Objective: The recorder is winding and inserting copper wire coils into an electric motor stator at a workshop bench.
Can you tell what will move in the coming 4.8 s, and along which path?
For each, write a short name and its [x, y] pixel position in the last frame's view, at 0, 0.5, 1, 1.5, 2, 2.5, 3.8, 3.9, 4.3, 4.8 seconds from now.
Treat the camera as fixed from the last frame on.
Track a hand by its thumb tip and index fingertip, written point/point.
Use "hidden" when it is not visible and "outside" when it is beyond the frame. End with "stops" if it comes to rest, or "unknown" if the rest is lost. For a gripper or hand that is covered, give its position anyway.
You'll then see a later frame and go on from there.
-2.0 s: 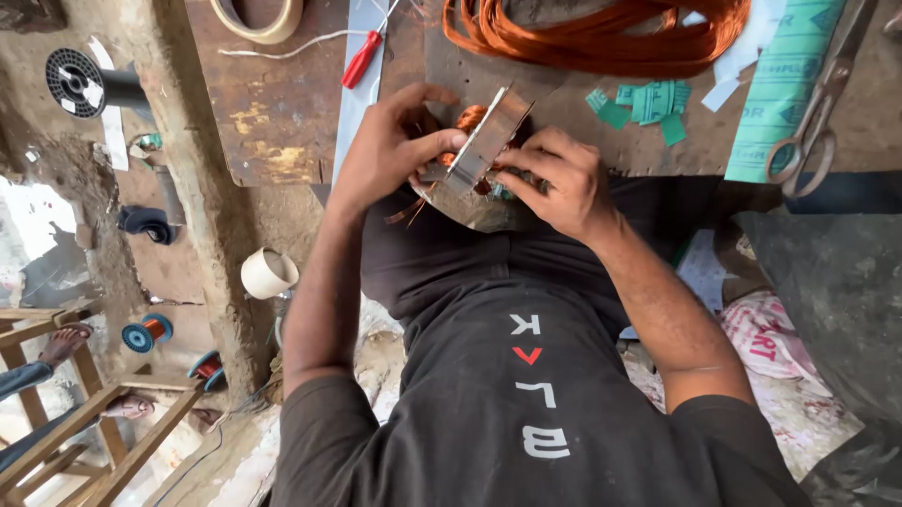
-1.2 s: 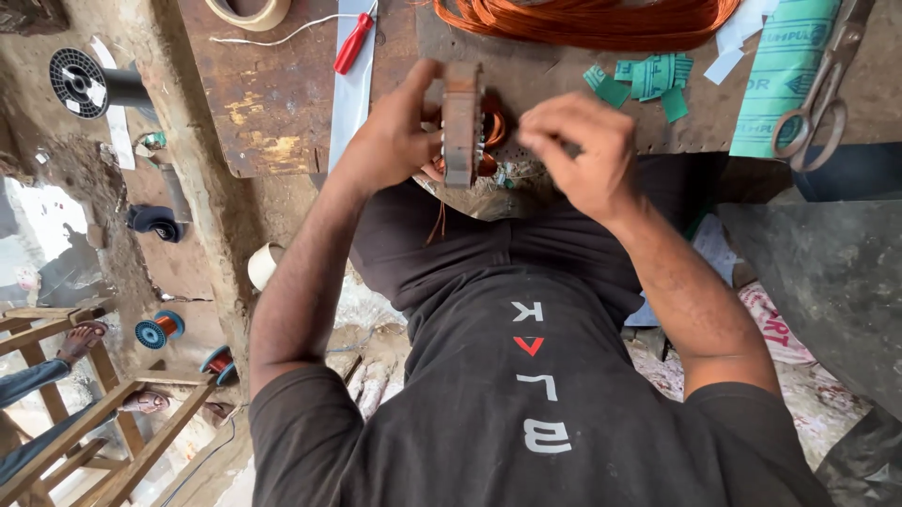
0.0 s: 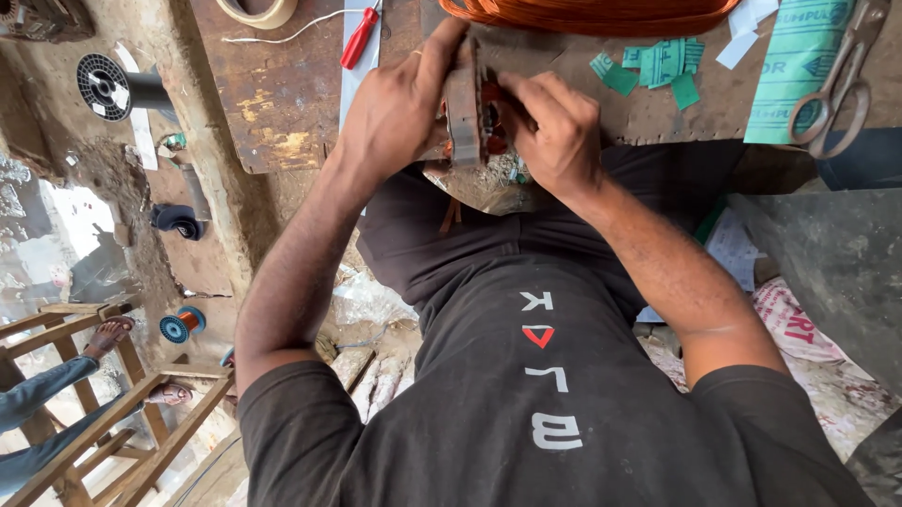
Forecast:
left hand: [447, 104]/[454, 14] [441, 97]/[463, 15] [436, 101]/outside [443, 99]/[466, 14] [445, 100]/[468, 14] [453, 80]/[464, 28] [457, 98]/[447, 25] [457, 91]/[444, 60] [468, 83]/[482, 99] [472, 78]/[484, 100]
right hand: [497, 100]/[505, 76] [498, 100]/[503, 79] [520, 97]/[508, 79] [499, 102]/[505, 74] [503, 91]/[510, 77] [505, 87]/[508, 78] [510, 112]/[536, 19] [512, 122]/[541, 59] [500, 108]/[518, 84] [501, 126]/[506, 133]

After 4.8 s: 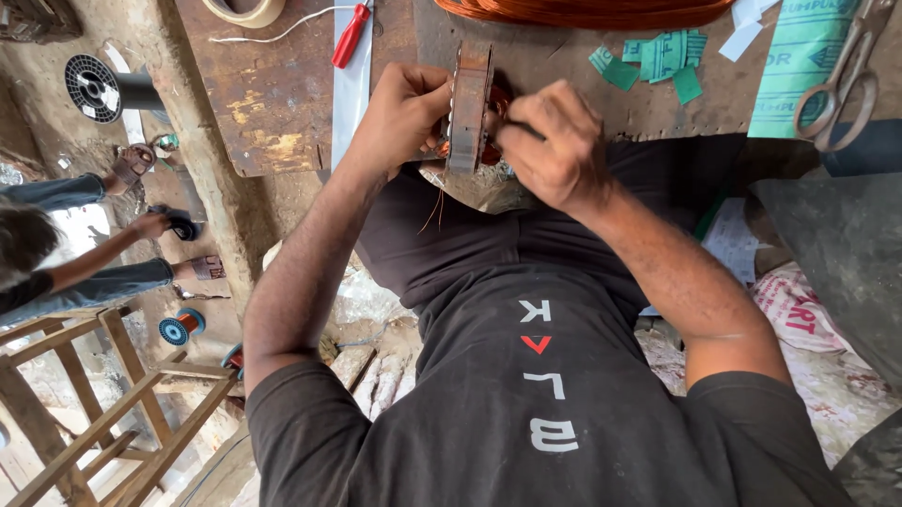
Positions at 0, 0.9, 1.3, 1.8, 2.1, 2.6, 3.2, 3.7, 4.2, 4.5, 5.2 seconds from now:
left hand: [466, 81]/[479, 102] [463, 108]/[469, 111] [450, 109]/[447, 86] [464, 104]/[470, 76] [455, 99]/[462, 78] [441, 80]/[445, 73] [445, 93]/[481, 31] [433, 87]/[438, 79] [458, 119]/[468, 108] [450, 105]/[461, 91] [452, 113]/[466, 81]
right hand: [496, 128]/[502, 135] [513, 106]/[515, 87] [505, 119]/[502, 94] [509, 91]/[516, 89] [495, 107]/[507, 92] [486, 107]/[501, 66] [500, 96]/[507, 87] [533, 94]/[509, 83] [504, 131]/[511, 89] [503, 106]/[498, 87] [508, 88]/[509, 76]

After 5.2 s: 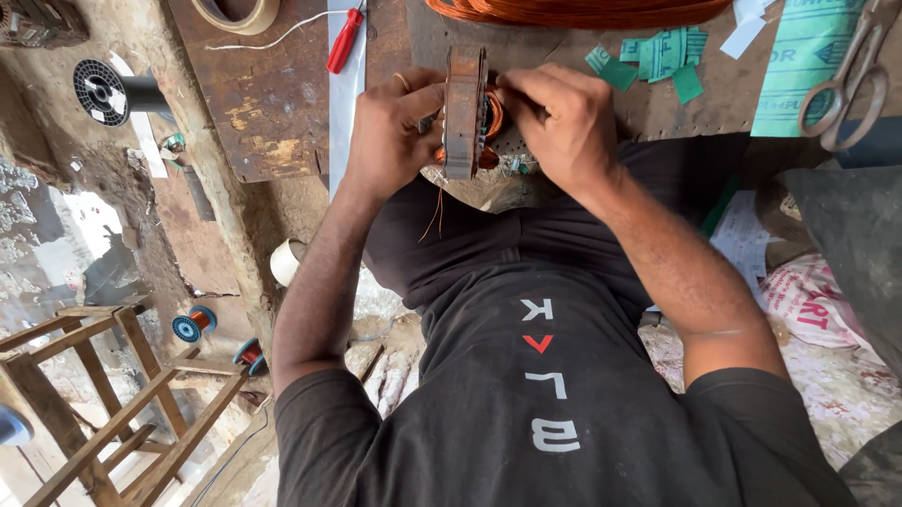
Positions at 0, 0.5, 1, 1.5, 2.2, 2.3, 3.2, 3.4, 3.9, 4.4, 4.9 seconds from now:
small white insulation paper piece: [743, 38] [743, 38] [743, 38] [743, 38] [743, 38] [743, 38] [547, 230] [543, 235] [507, 98] stops
left hand: [448, 117]/[462, 86] [442, 102]/[453, 89] [438, 87]/[444, 74] [460, 87]/[466, 34] [462, 93]/[463, 33] [466, 88]/[456, 21] [531, 232]/[534, 218] [530, 240]/[529, 221] [411, 86]/[410, 78] [467, 98]/[463, 44] [461, 97]/[467, 44]
right hand: [505, 91]/[506, 80] [487, 113]/[494, 87] [488, 114]/[501, 89] [500, 118]/[509, 99] [705, 46]/[708, 41] [726, 60]/[752, 24] [547, 233]/[556, 215] [540, 235]/[553, 223] [527, 105]/[525, 97] [510, 106]/[505, 93] [506, 102]/[510, 94]

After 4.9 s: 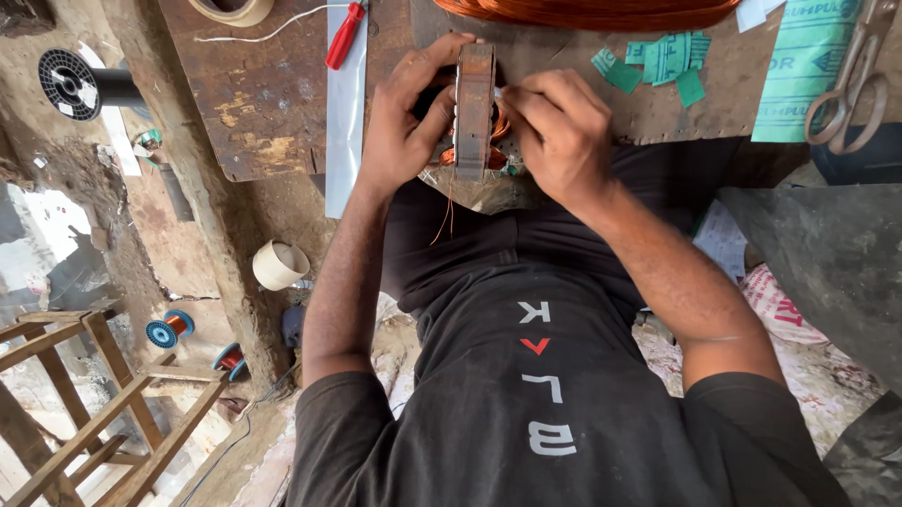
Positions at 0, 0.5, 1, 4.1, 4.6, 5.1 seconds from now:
large bundle of copper wire coils: [588, 13] [588, 13] [588, 13] hidden hidden outside
left hand: [456, 92]/[464, 37] [471, 94]/[460, 36] [471, 90]/[460, 36] [438, 89]/[444, 43] [437, 86]/[441, 38] [443, 96]/[458, 44]

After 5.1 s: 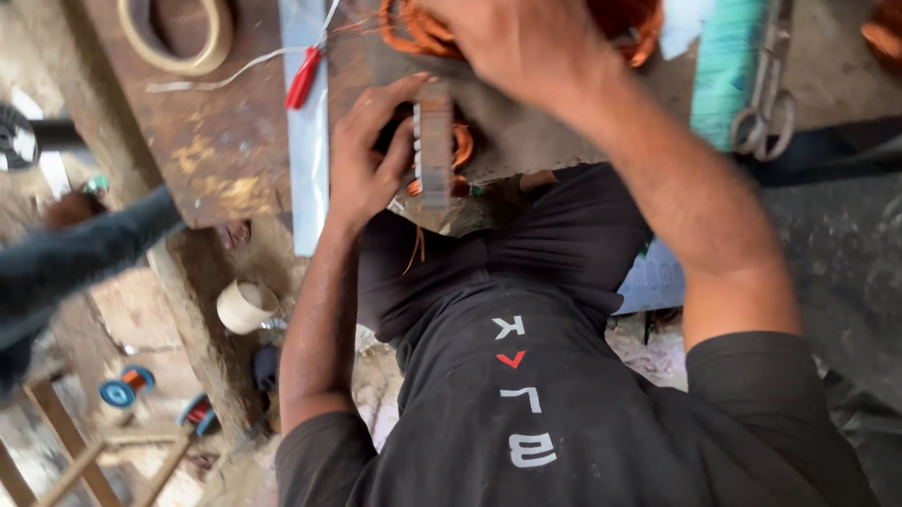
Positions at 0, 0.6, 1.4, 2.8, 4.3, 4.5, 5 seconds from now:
motor stator with copper windings: [435, 144] [441, 138] [437, 149] [426, 136] [440, 118] [436, 111] [447, 105]
large bundle of copper wire coils: [550, 21] [529, 68] stops
left hand: [409, 125]/[419, 78] [415, 118]/[425, 69] [494, 211]/[404, 145] [424, 103]/[423, 85] [443, 119]/[440, 90] [425, 102]/[429, 85] [445, 95]/[443, 85]
right hand: [443, 1]/[438, 4] [474, 128]/[478, 112] [487, 169]/[475, 162] [439, 194]/[438, 176] [453, 176]/[434, 177] [433, 181]/[428, 174] [425, 175]/[438, 157]

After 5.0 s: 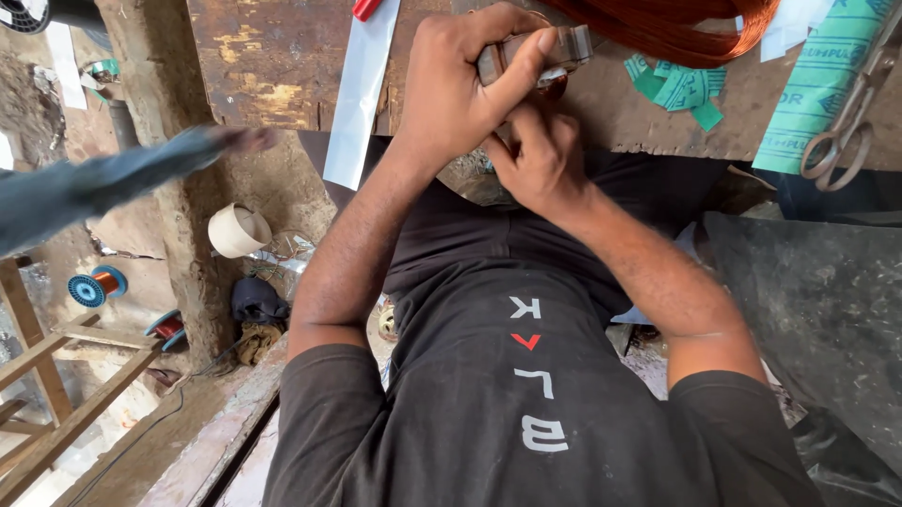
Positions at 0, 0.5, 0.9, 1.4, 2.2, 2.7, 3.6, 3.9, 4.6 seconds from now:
motor stator with copper windings: [533, 58] [536, 54] [536, 42] [520, 76] [528, 77] [534, 75] [521, 105] [521, 105] [524, 136]
left hand: [547, 42]/[541, 32] [549, 35]/[547, 22] [565, 61]/[545, 3] [514, 158]/[497, 108] [526, 162]/[495, 101] [496, 111]/[494, 1] [483, 109]/[492, 106] [485, 76]/[493, 110] [536, 168]/[546, 114]
right hand: [478, 132]/[500, 114] [499, 134]/[502, 125] [521, 131]/[525, 101] [523, 154]/[542, 119] [529, 152]/[554, 111] [595, 47]/outside [571, 101]/[558, 98] [552, 103]/[550, 76] [655, 126]/[640, 130]

